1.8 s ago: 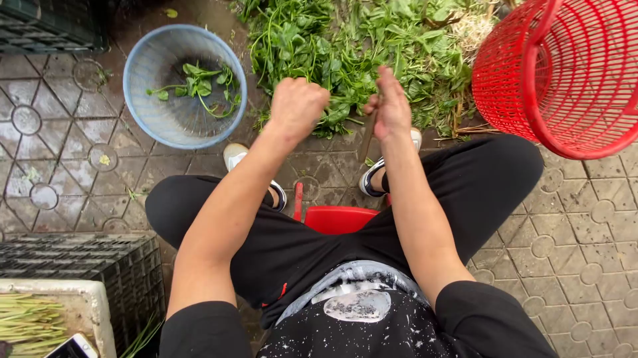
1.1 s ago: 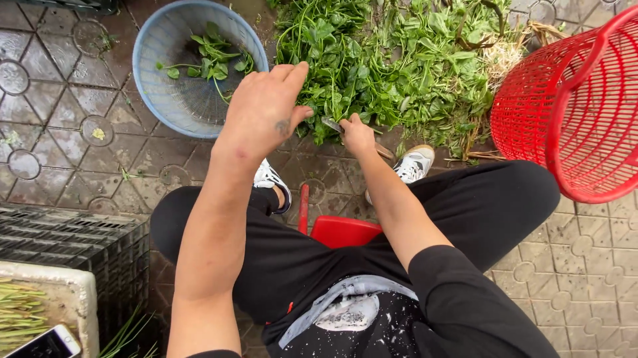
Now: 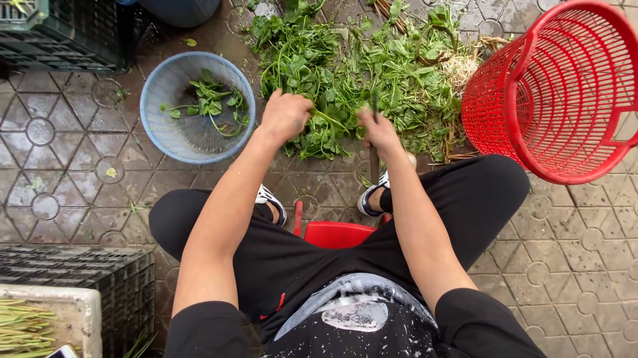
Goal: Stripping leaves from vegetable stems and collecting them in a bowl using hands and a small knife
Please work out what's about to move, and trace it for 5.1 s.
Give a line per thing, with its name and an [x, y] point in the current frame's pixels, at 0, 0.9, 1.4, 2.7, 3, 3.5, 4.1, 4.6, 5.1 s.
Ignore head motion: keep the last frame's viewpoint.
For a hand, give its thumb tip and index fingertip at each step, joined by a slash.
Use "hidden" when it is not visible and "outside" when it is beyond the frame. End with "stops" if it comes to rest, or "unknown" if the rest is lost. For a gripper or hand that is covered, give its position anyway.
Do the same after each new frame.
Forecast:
small knife with wooden handle: [374, 129] [360, 131] [356, 160] [357, 155] [353, 155] [353, 172] [304, 148] hidden hidden
handful of leafy sprigs: [332, 119] [319, 130] [328, 125] [146, 87] [144, 92] [82, 82] [231, 118] [217, 147] [220, 146]
left hand: [311, 114]/[309, 115] [315, 115]/[311, 91] [332, 123]/[331, 121] [103, 48]/[107, 38] [96, 49]/[101, 41] [82, 32]/[72, 37] [221, 108]/[207, 108] [191, 119]/[188, 114] [174, 103]/[181, 95]
right hand: [360, 106]/[357, 115] [340, 114]/[343, 119] [347, 118]/[341, 111] [353, 153]/[352, 156] [347, 153]/[361, 151] [358, 153]/[388, 161] [241, 93]/[235, 89] [228, 87]/[221, 79] [206, 108]/[206, 104]

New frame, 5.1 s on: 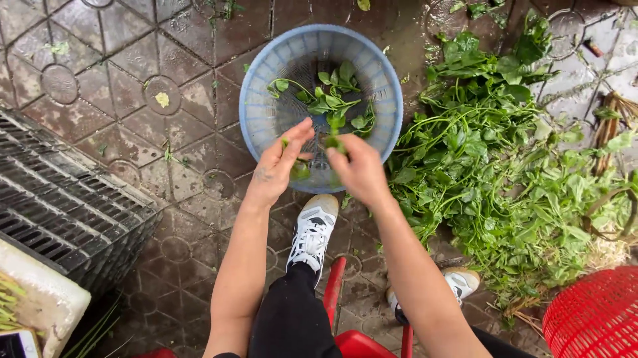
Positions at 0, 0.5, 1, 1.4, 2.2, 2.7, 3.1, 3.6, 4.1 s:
small knife with wooden handle: hidden hidden hidden hidden [433, 283] [449, 305] [483, 228] outside outside
blue plastic colander bowl: [321, 108] [321, 108] [321, 108] [321, 108] [321, 108] [292, 116] [334, 138] [326, 140] [326, 140]
handful of leafy sprigs: [299, 161] [298, 160] [282, 159] [313, 148] [314, 98] [314, 98] [314, 98] hidden hidden
leafy green sprig: hidden hidden hidden hidden hidden hidden hidden [519, 339] [513, 311]
left hand: [298, 141]/[311, 122] [290, 137]/[307, 139] [274, 132]/[286, 138] [320, 135]/[323, 126] [345, 210]/[343, 181] [286, 199]/[291, 187] [282, 211]/[281, 186] [506, 339]/[516, 319] [488, 290]/[478, 283]
right hand: [328, 152]/[330, 144] [302, 164]/[300, 149] [345, 113]/[345, 110] [317, 146]/[316, 140] [409, 264]/[407, 277] [421, 277]/[421, 275] [449, 212]/[448, 204] outside/[549, 340] outside/[545, 344]

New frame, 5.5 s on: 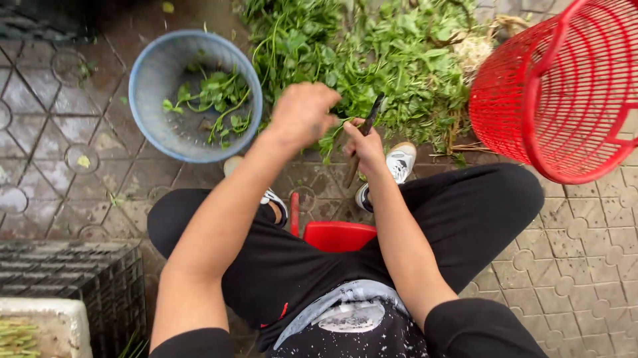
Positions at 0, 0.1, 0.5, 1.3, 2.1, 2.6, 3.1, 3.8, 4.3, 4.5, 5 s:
small knife with wooden handle: [363, 137] [373, 142] [362, 166] hidden [362, 154] [350, 147] [335, 138] [355, 153] [366, 166] [358, 161] [355, 160]
leafy green sprig: [332, 137] [350, 134] [348, 131] [190, 94] hidden hidden hidden hidden hidden hidden hidden
leafy green sprig: hidden hidden hidden hidden [333, 126] [308, 142] hidden hidden hidden hidden hidden
leafy green sprig: hidden hidden hidden hidden hidden hidden hidden [334, 153] [345, 130] [343, 132] [201, 66]
left hand: [336, 122]/[332, 106] [354, 136]/[351, 121] [339, 126]/[332, 124] [264, 105]/[250, 99] [328, 124]/[326, 134] [312, 141]/[301, 138] [258, 136]/[243, 104] [346, 135]/[335, 139] [335, 126]/[334, 128] [335, 128]/[335, 131] [250, 126]/[216, 81]
right hand: [345, 123]/[351, 123] [356, 123]/[360, 124] [359, 131]/[356, 116] [310, 139]/[312, 138] [358, 124]/[347, 109] [363, 98]/[352, 90] [325, 137]/[321, 130] [330, 146]/[335, 137] [364, 127]/[358, 112] [358, 120]/[352, 112] [375, 81]/[381, 81]

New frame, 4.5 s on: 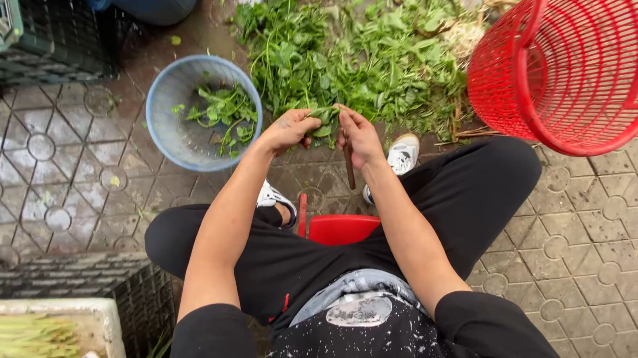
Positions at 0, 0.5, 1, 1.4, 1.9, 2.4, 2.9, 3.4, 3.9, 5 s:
small knife with wooden handle: [347, 151] [348, 152] [349, 153] [350, 154] [355, 133] [359, 156] [359, 139] [363, 133] [369, 127] hidden
leafy green sprig: [323, 121] [191, 78] hidden hidden hidden hidden hidden hidden hidden hidden
left hand: [322, 122]/[322, 124] [240, 127]/[206, 90] [264, 131]/[250, 99] [280, 135]/[270, 94] [321, 115]/[320, 92] [327, 113]/[323, 113] [296, 113]/[292, 123] [260, 117]/[252, 89] [346, 105]/[345, 104] [266, 116]/[255, 88]
right hand: [342, 111]/[336, 105] [362, 76]/[370, 76] [341, 93]/[353, 95] [340, 124]/[343, 130] [339, 123]/[343, 118] [352, 114]/[343, 110] [368, 91]/[363, 90] [366, 89]/[367, 94] [376, 96]/[352, 96] [340, 95]/[345, 90]

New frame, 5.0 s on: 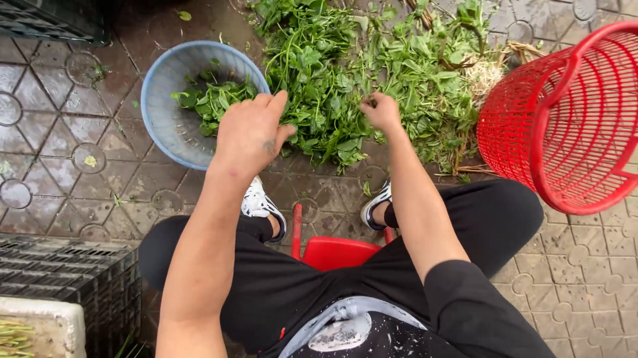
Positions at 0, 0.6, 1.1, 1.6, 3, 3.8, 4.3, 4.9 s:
small knife with wooden handle: hidden [388, 164] [375, 155] hidden [367, 181] [384, 166] [395, 156] [369, 172]
left hand: [291, 131]/[283, 98] [368, 126]/[365, 128] [319, 129]/[318, 141] [281, 156]/[274, 117] [340, 139]/[336, 142] [305, 141]/[300, 102] [363, 151]/[348, 141] [350, 139]/[344, 137]
right hand: [357, 108]/[363, 104] [396, 135]/[382, 128] [397, 107]/[390, 99] [363, 101]/[364, 103] [380, 130]/[372, 130] [375, 108]/[378, 103] [378, 133]/[382, 126] [373, 132]/[372, 127]

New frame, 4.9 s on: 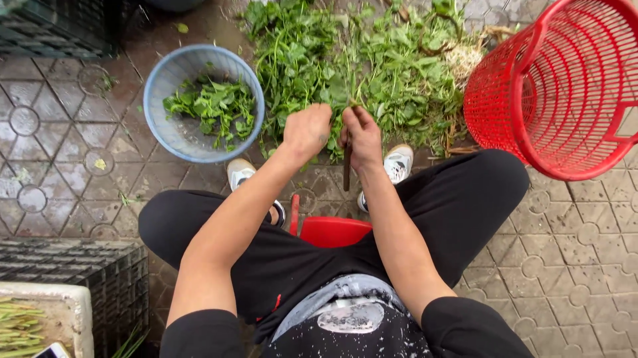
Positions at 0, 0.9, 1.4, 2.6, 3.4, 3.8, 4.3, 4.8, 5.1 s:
small knife with wooden handle: [348, 149] [368, 118] [377, 126] [348, 181] [354, 147] [353, 156] [348, 188] [381, 148] [374, 148]
leafy green sprig: hidden [354, 145] [346, 120] hidden hidden hidden hidden hidden hidden
leafy green sprig: hidden hidden hidden hidden hidden hidden [341, 154] [345, 138] [352, 117]
left hand: [329, 121]/[324, 121] [277, 140]/[269, 102] [348, 135]/[347, 102] [250, 122]/[232, 80] [337, 129]/[330, 124] [339, 127]/[338, 129] [265, 132]/[250, 114] [344, 131]/[346, 113] [342, 119]/[338, 118]
right hand: [347, 109]/[347, 106] [362, 128]/[363, 126] [355, 111]/[358, 106] [340, 148]/[339, 148] [343, 119]/[346, 120] [358, 113]/[350, 110] [352, 167]/[357, 169] [367, 123]/[369, 119] [386, 114]/[364, 112]

